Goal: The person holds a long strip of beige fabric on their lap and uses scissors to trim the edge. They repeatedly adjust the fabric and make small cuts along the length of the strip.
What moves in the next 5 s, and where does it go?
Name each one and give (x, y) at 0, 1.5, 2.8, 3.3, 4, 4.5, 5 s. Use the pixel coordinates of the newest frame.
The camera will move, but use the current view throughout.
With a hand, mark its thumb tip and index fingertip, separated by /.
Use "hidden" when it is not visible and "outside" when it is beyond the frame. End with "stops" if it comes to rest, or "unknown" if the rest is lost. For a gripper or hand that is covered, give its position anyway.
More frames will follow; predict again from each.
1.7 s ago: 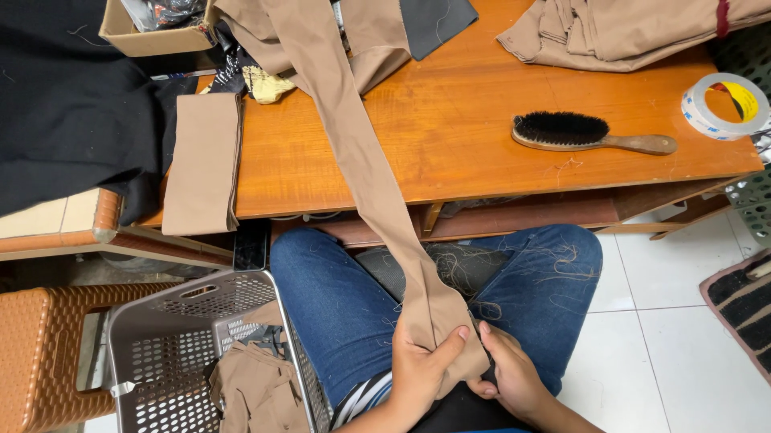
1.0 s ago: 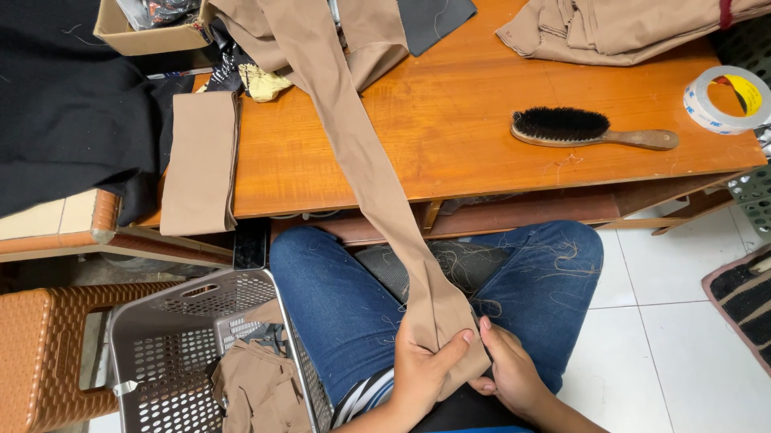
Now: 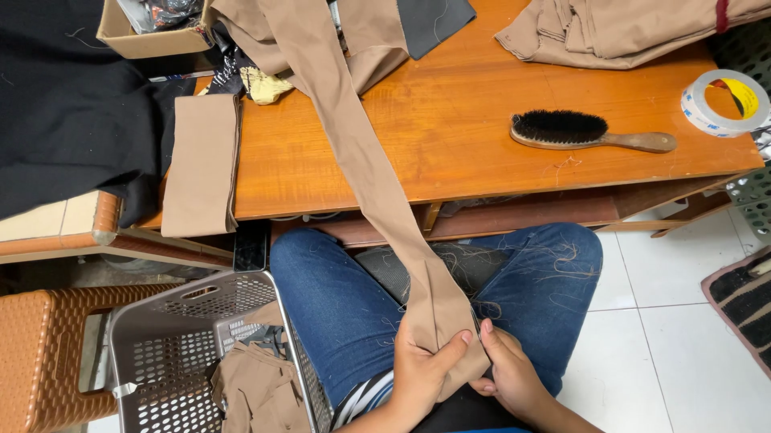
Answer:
left hand: (466, 333)/(446, 306) (463, 316)/(452, 297) (466, 325)/(455, 309) (465, 324)/(454, 310) (465, 324)/(455, 310) (466, 324)/(454, 310) (470, 331)/(462, 315)

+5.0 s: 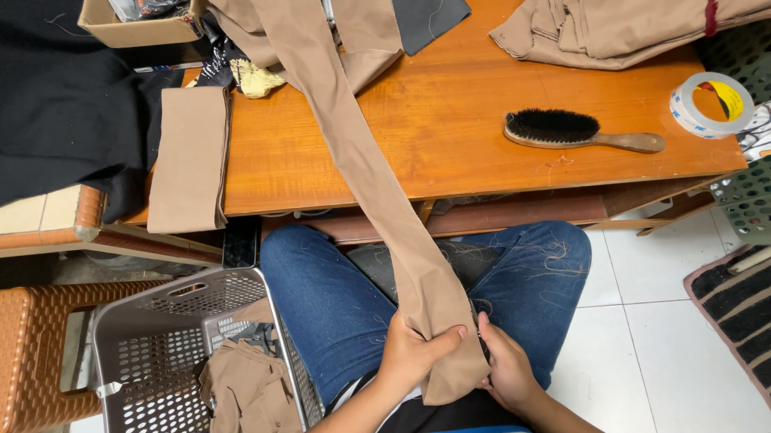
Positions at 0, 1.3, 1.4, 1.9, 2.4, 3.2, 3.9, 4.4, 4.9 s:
long beige fabric strip: (379, 196) (379, 196) (379, 196) (370, 196) (339, 196) (333, 201) (334, 203) (323, 205) (318, 204)
small black thread scissors: (482, 342) (478, 339) (478, 339) (468, 320) (491, 330) (491, 329) (480, 338) (473, 353) (483, 339)
left hand: (463, 330)/(455, 313) (462, 329)/(453, 313) (462, 330)/(453, 313) (441, 312)/(431, 279) (402, 289)/(381, 256) (429, 312)/(438, 285) (456, 347)/(452, 328) (429, 312)/(445, 302) (453, 338)/(439, 289)
right hand: (482, 316)/(468, 343) (479, 315)/(464, 344) (478, 315)/(465, 345) (477, 318)/(463, 347) (499, 298)/(483, 321) (457, 337)/(484, 339) (483, 320)/(466, 341) (472, 332)/(467, 365) (482, 321)/(459, 325)

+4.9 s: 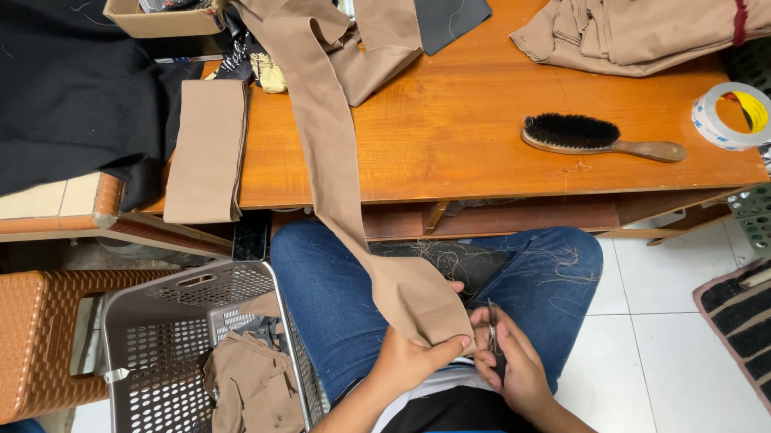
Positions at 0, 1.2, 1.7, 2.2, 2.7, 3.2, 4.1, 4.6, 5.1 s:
long beige fabric strip: (337, 200) (358, 196) (358, 198) (357, 199) (353, 200) (352, 200) (354, 203) (349, 195) (321, 203)
small black thread scissors: (495, 342) (510, 298) (494, 310) (512, 289) (520, 290) (496, 329) (488, 342) (496, 352) (485, 362)
left hand: (468, 339)/(455, 289) (477, 368)/(472, 331) (477, 363)/(474, 321) (473, 359)/(464, 322) (458, 331)/(448, 297) (427, 301)/(444, 277) (422, 307)/(422, 282) (347, 215)/(328, 179) (373, 256)/(390, 251)
right hand: (496, 324)/(471, 326) (482, 303)/(485, 308) (469, 314)/(474, 314) (491, 296)/(486, 304) (496, 292)/(487, 294) (462, 339)/(468, 335) (460, 358)/(474, 354) (470, 368)/(487, 362) (468, 384)/(482, 370)

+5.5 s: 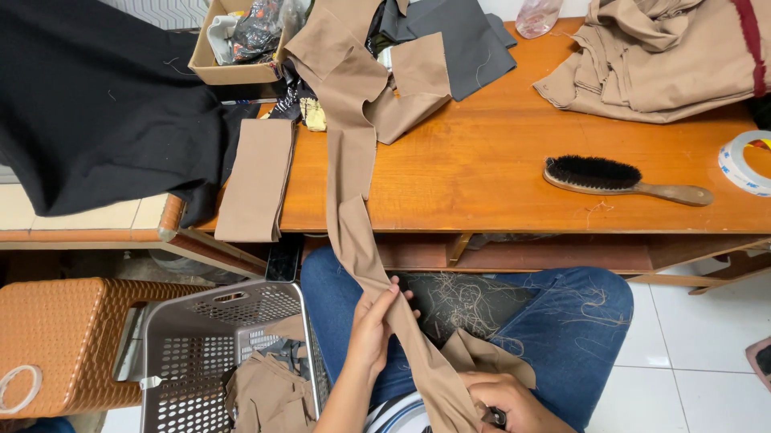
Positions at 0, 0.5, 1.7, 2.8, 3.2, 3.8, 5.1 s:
long beige fabric strip: (353, 235) (388, 226) (414, 235) (425, 234) (409, 233) (400, 233) (401, 233)
small black thread scissors: (495, 417) (499, 386) (500, 335) (514, 357) (498, 371) stops
left hand: (394, 284)/(394, 282) (381, 204)/(389, 200) (429, 286)/(441, 282) (475, 338)/(473, 319) (473, 340)/(469, 325) (474, 336)/(470, 316) (475, 337)/(464, 304)
right hand: (463, 419)/(501, 408) (476, 399)/(494, 387) (474, 340)/(485, 345) (523, 338)/(490, 344) (496, 347)/(484, 376) (497, 346)/(467, 362) (494, 342)/(478, 380)

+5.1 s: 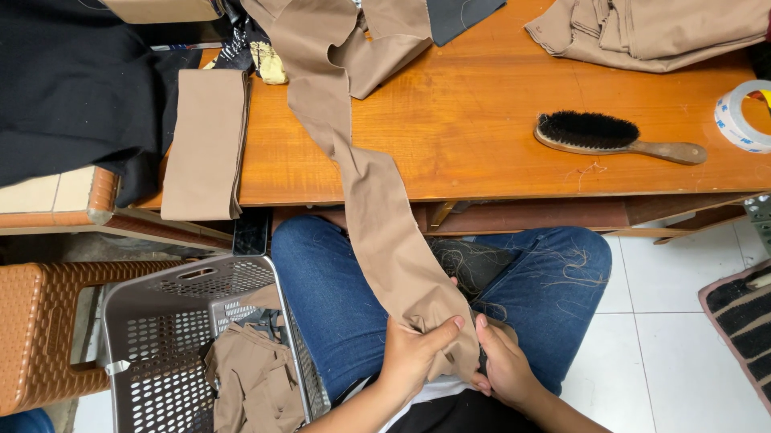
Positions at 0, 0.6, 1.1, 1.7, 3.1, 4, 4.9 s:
long beige fabric strip: (377, 207) (378, 206) (379, 206) (362, 209) stops
left hand: (462, 319)/(449, 282) (462, 319)/(450, 282) (458, 311)/(449, 295) (464, 315)/(458, 309) (464, 316)/(462, 308) (468, 320)/(462, 300) (470, 323)/(460, 296)
right hand: (479, 317)/(462, 356) (478, 316)/(456, 349) (476, 318)/(464, 348) (477, 311)/(468, 350) (476, 310)/(468, 351) (479, 307)/(463, 343) (480, 304)/(474, 340)

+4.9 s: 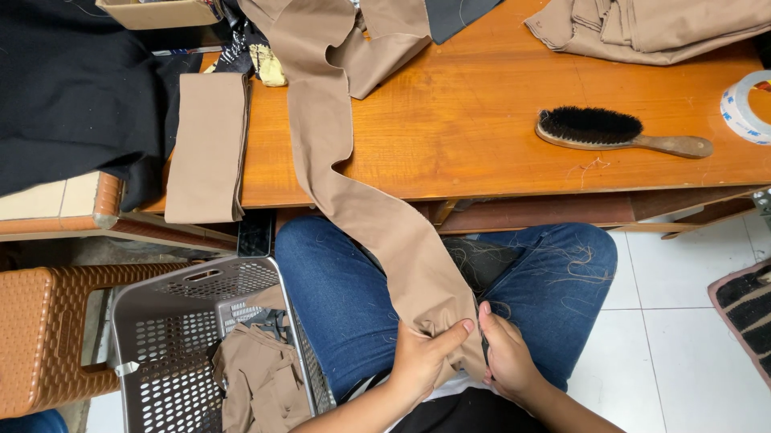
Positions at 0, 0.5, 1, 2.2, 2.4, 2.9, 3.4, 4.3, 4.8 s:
left hand: (472, 322)/(461, 295) (472, 322)/(467, 315) (457, 314)/(451, 336) (459, 324)/(450, 301) (458, 323)/(449, 300) (459, 323)/(448, 298) (460, 323)/(449, 299) (459, 323)/(448, 296) (460, 327)/(452, 303)
right hand: (483, 303)/(478, 339) (484, 304)/(476, 339) (484, 307)/(471, 344) (482, 304)/(464, 339) (482, 304)/(461, 339) (483, 304)/(457, 333) (483, 303)/(467, 333) (482, 302)/(462, 330) (482, 301)/(474, 336)

